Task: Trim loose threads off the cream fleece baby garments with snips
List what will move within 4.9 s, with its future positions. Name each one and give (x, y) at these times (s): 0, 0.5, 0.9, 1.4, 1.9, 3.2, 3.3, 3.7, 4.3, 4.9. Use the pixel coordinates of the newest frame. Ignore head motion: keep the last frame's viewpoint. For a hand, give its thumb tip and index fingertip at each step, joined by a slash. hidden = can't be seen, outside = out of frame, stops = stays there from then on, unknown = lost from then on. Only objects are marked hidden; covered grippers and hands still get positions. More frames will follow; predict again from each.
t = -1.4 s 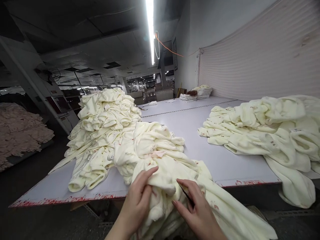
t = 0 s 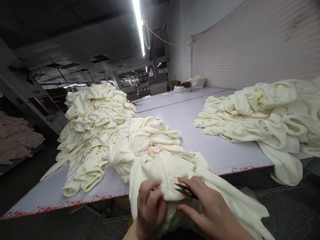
black thread snips: (186, 191) (184, 184) (180, 183) (205, 172) (203, 175) (189, 174) (192, 173) (192, 173) (199, 180) (194, 187)
bundle of cream fleece garments with pink tie: (159, 167) (160, 164) (161, 164) (161, 164) (165, 162) stops
left hand: (158, 196)/(164, 199) (161, 176)/(163, 173) (163, 176)/(164, 170) (154, 168)/(151, 160) (170, 170)/(169, 173) (187, 176)/(183, 178) (185, 175)/(182, 176) (181, 177)/(180, 175) (176, 181)/(178, 185) (173, 187)/(178, 194)
right hand: (185, 197)/(178, 185) (185, 185)/(179, 177) (185, 184)/(180, 177) (198, 171)/(196, 169) (199, 176)/(197, 175) (191, 175)/(186, 168) (193, 173)/(188, 170) (191, 175)/(187, 171) (200, 182)/(195, 179) (191, 187)/(187, 184)

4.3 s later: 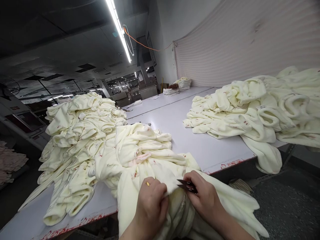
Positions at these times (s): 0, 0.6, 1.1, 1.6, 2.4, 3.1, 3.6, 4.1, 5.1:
black thread snips: (187, 186) (181, 195) (181, 196) (193, 176) (194, 191) (186, 197) (182, 192) (187, 196) (188, 197)
left hand: (163, 191)/(165, 196) (161, 199)/(165, 207) (157, 198)/(161, 210) (145, 181)/(146, 177) (136, 168)/(134, 170) (167, 193)/(163, 198) (168, 197)/(166, 200) (168, 214)/(168, 203) (147, 201)/(144, 207)
right hand: (189, 188)/(183, 186) (179, 196)/(174, 193) (178, 199)/(174, 196) (185, 177)/(183, 177) (183, 192)/(184, 195) (179, 199)/(178, 194) (178, 192)/(175, 194) (179, 197)/(180, 197) (182, 197)/(180, 197)

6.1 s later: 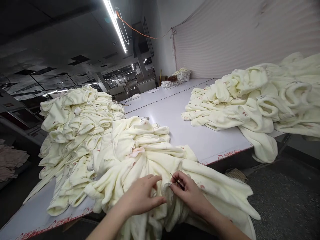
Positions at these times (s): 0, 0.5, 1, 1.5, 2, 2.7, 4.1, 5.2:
black thread snips: (178, 182) (175, 183) (178, 179) (174, 185) (179, 190) (176, 191) (192, 174) (181, 192)
left hand: (161, 196)/(162, 183) (162, 185)/(162, 189) (161, 186)/(161, 191) (160, 180)/(160, 186) (153, 197)/(158, 206) (152, 196)/(157, 204) (161, 190)/(163, 186) (156, 190)/(160, 191)
right hand: (171, 183)/(173, 184) (172, 184)/(169, 184) (177, 183)/(175, 181) (173, 184)/(168, 180) (178, 192)/(176, 191) (173, 192)/(169, 191) (184, 176)/(184, 177) (180, 196)/(173, 188)

